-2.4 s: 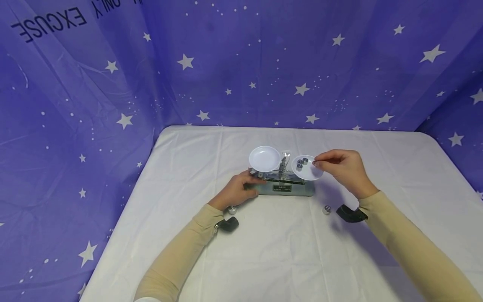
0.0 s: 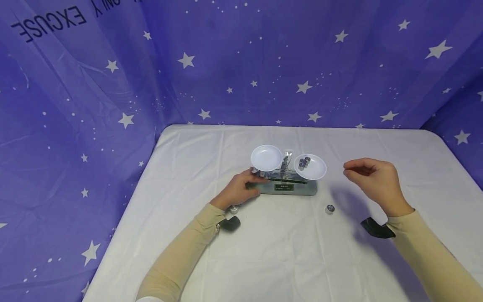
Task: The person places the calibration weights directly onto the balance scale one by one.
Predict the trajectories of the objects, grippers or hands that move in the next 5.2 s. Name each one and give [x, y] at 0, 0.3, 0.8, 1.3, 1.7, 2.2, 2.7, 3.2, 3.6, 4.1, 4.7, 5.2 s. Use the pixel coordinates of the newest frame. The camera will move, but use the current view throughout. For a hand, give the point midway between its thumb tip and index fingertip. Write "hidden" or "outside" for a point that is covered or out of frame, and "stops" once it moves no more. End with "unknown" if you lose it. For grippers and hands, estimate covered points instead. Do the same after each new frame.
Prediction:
medium steel calibration weight: [330, 209] [330, 209] [330, 209] [330, 209] [329, 209] [327, 207] [324, 205] [325, 204] [326, 202] [325, 201] [330, 191] [334, 185]
right hand: [345, 170] [358, 182] [348, 198] [335, 206] [332, 209] [328, 207] [326, 204] [328, 203] [327, 202] [326, 200] [330, 190] [336, 184]

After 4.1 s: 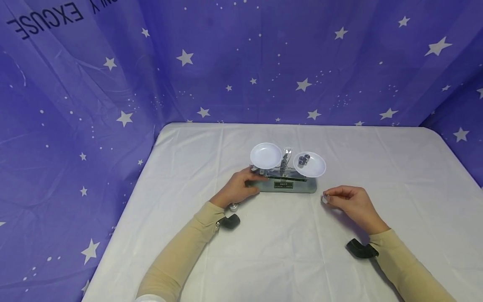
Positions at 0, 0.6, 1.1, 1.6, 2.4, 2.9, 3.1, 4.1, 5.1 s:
medium steel calibration weight: [325, 199] [330, 189] [333, 183] [333, 175] [321, 162] [314, 160] [313, 160] stops
right hand: [325, 198] [329, 188] [336, 182] [335, 173] [322, 159] [316, 157] [315, 157] [313, 159] [320, 156]

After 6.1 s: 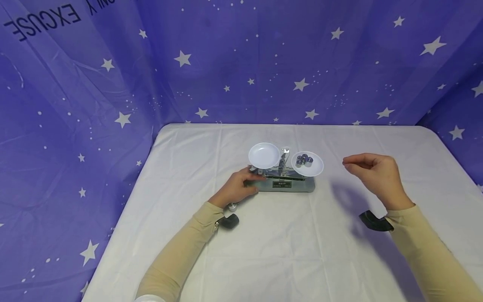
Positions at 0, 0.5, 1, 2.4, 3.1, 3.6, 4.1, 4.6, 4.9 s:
right hand: [346, 163] [339, 168] [332, 172] [309, 186] [302, 190] stops

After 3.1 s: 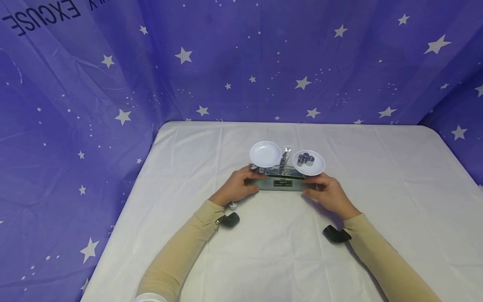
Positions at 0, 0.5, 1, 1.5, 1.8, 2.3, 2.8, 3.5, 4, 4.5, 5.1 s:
left hand: [261, 184] [261, 184] [261, 184] [261, 184] [260, 184] [239, 185] [228, 198] [228, 204] [231, 204] stops

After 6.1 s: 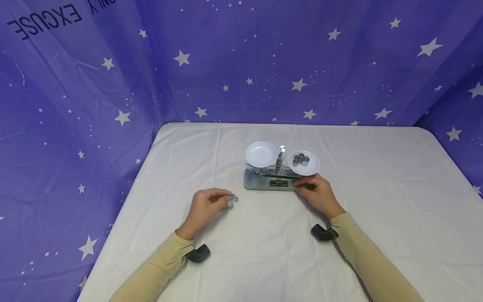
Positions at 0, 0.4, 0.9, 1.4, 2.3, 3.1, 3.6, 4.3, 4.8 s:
large steel calibration weight: [230, 200] [231, 191] [235, 173] [243, 161] [265, 153] [271, 154] [270, 154] [271, 154] [270, 158]
left hand: [228, 197] [229, 187] [233, 170] [242, 157] [266, 148] [270, 149] [269, 150] [269, 148] [266, 154]

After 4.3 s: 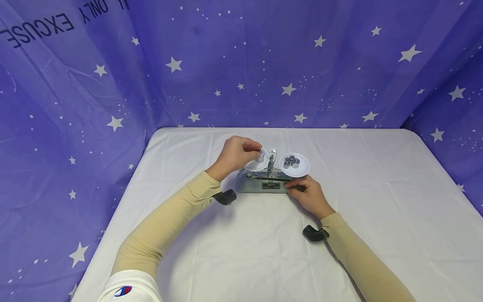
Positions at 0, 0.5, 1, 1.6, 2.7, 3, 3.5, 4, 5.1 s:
left hand: [260, 151] [257, 156] [252, 157] [249, 159] [245, 154] [226, 153] [219, 184] [221, 198] [224, 199]

